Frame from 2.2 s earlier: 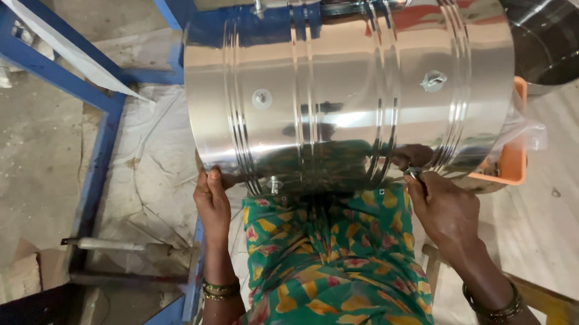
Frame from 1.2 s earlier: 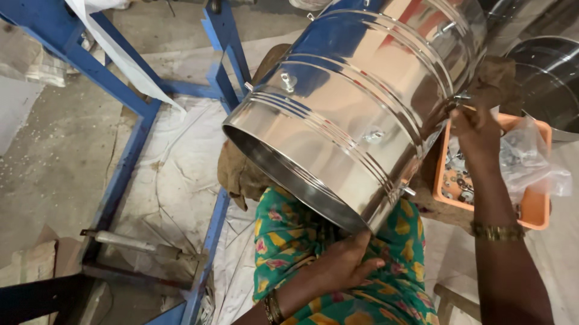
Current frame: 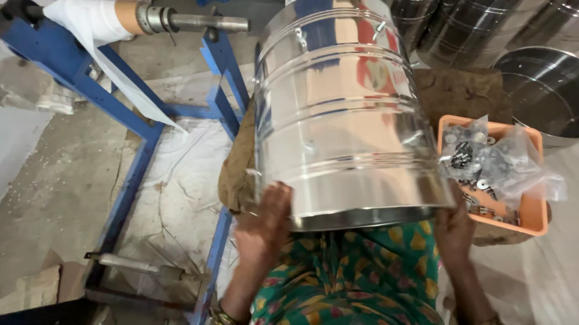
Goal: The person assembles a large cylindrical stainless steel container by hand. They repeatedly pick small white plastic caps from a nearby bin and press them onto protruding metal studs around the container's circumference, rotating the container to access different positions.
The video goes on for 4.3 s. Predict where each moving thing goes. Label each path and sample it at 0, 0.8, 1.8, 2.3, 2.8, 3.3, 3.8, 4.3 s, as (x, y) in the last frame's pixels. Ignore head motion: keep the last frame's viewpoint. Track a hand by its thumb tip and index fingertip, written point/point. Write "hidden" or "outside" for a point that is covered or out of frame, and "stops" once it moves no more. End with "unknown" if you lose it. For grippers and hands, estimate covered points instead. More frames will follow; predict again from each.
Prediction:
large ribbed stainless steel cylinder with studs: (344, 117) (369, 110) (363, 138) (366, 130) (375, 132) (398, 129) (383, 147) (375, 149)
left hand: (281, 208)/(287, 187) (408, 289)/(403, 204) (240, 66)/(207, 47) (225, 75)/(225, 82) (227, 175)/(227, 167) (244, 162)/(247, 171) (249, 170)/(250, 170) (258, 198)/(221, 170)
right hand: (443, 209)/(455, 183) (374, 194)/(376, 179) (363, 264)/(367, 249) (380, 234)/(395, 212) (468, 201)/(474, 190) (496, 204)/(497, 192) (485, 217)/(482, 219) (482, 231)/(482, 225)

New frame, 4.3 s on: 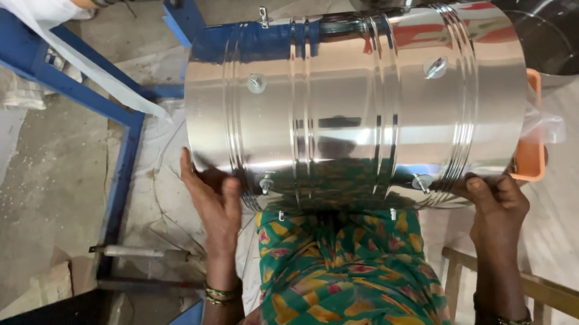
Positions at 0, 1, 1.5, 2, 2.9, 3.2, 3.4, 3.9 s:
left hand: (233, 181)/(189, 157) (298, 157)/(312, 142) (288, 178)/(223, 151) (270, 197)/(185, 170) (235, 186)/(225, 180) (226, 179)/(226, 179) (202, 133)/(190, 118) (200, 118)/(207, 132)
right hand: (474, 180)/(474, 175) (433, 198)/(454, 204) (428, 206)/(452, 196) (429, 193)/(446, 205) (446, 190)/(442, 216) (437, 189)/(436, 215) (436, 185)/(435, 196) (530, 104)/(516, 110)

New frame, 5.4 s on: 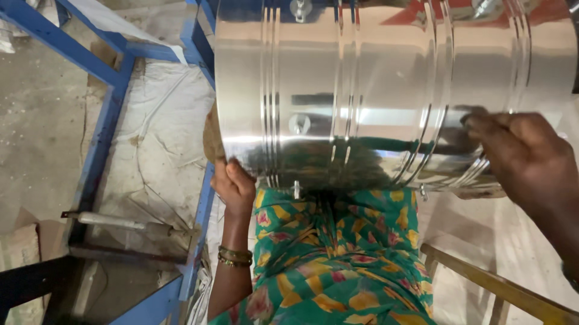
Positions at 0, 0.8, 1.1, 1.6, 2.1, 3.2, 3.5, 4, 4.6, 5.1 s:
large ribbed stainless steel cylinder with studs: (394, 88) (393, 97) (392, 99) (386, 101) (386, 100) (389, 98) (369, 102) (381, 101) (400, 100) (394, 100)
left hand: (231, 161)/(236, 158) (235, 132)/(234, 133) (236, 140)/(235, 141) (235, 136)/(233, 139) (236, 141)/(233, 141) (229, 164)/(236, 171) (228, 184)/(236, 183) (228, 140)/(222, 133) (234, 145)/(233, 146) (232, 148)/(229, 148)
right hand: (473, 142)/(475, 129) (473, 169)/(469, 153) (466, 176)/(471, 153) (468, 172)/(497, 176) (461, 173)/(484, 189) (570, 101)/(555, 115) (547, 148)/(524, 166) (519, 176)/(497, 193) (485, 160)/(489, 167) (477, 169)/(491, 148)

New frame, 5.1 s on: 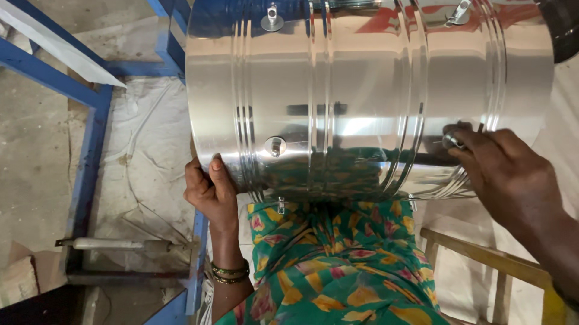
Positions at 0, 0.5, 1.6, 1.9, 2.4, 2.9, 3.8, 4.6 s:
large ribbed stainless steel cylinder with studs: (366, 95) (366, 93) (363, 94) (364, 91) (363, 89) (365, 94) (330, 95) (359, 93)
left hand: (214, 158)/(212, 158) (213, 158)/(210, 158) (214, 156)/(210, 152) (214, 156)/(210, 152) (215, 158)/(210, 154) (215, 160)/(211, 153) (231, 196)/(232, 183) (213, 130)/(196, 119)
right hand: (453, 154)/(463, 132) (447, 159)/(470, 144) (447, 143)/(475, 145) (450, 143)/(477, 149) (456, 129)/(461, 155) (554, 55)/(556, 54) (489, 138)/(473, 150) (534, 145)/(540, 137)

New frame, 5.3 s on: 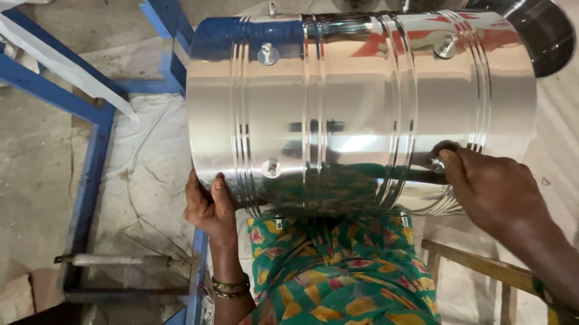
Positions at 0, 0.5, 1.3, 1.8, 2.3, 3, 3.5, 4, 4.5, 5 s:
left hand: (215, 177)/(199, 166) (222, 181)/(208, 172) (223, 181)/(207, 171) (229, 195)/(220, 186) (206, 162)/(209, 149) (214, 163)/(205, 152) (227, 192)/(223, 191) (218, 167)/(217, 167) (221, 170)/(219, 174) (223, 171)/(220, 172)
right hand: (446, 160)/(450, 166) (450, 175)/(445, 154) (434, 165)/(455, 179) (433, 170)/(442, 191) (430, 176)/(438, 192) (405, 206)/(413, 217) (427, 181)/(450, 184) (443, 172)/(435, 195) (431, 192)/(455, 205) (428, 188)/(448, 195)

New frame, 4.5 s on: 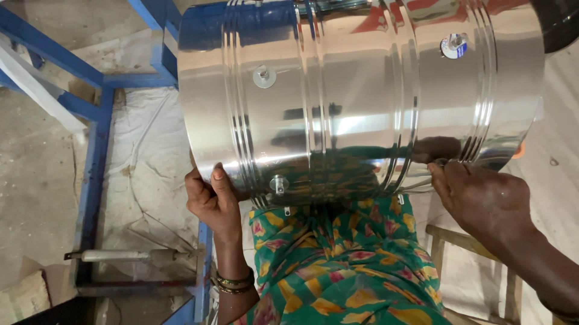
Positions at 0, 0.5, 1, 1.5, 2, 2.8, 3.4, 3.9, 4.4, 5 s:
left hand: (217, 168)/(215, 171) (219, 168)/(217, 169) (233, 183)/(228, 179) (233, 183)/(230, 169) (209, 85)/(196, 77) (222, 164)/(194, 145) (229, 173)/(212, 164) stops
right hand: (434, 178)/(460, 191) (431, 175)/(453, 181) (437, 170)/(451, 187) (419, 175)/(427, 192) (416, 182)/(425, 195) (437, 166)/(455, 177) (434, 183)/(462, 192) (441, 169)/(445, 193) (440, 176)/(462, 184) (440, 169)/(453, 180)

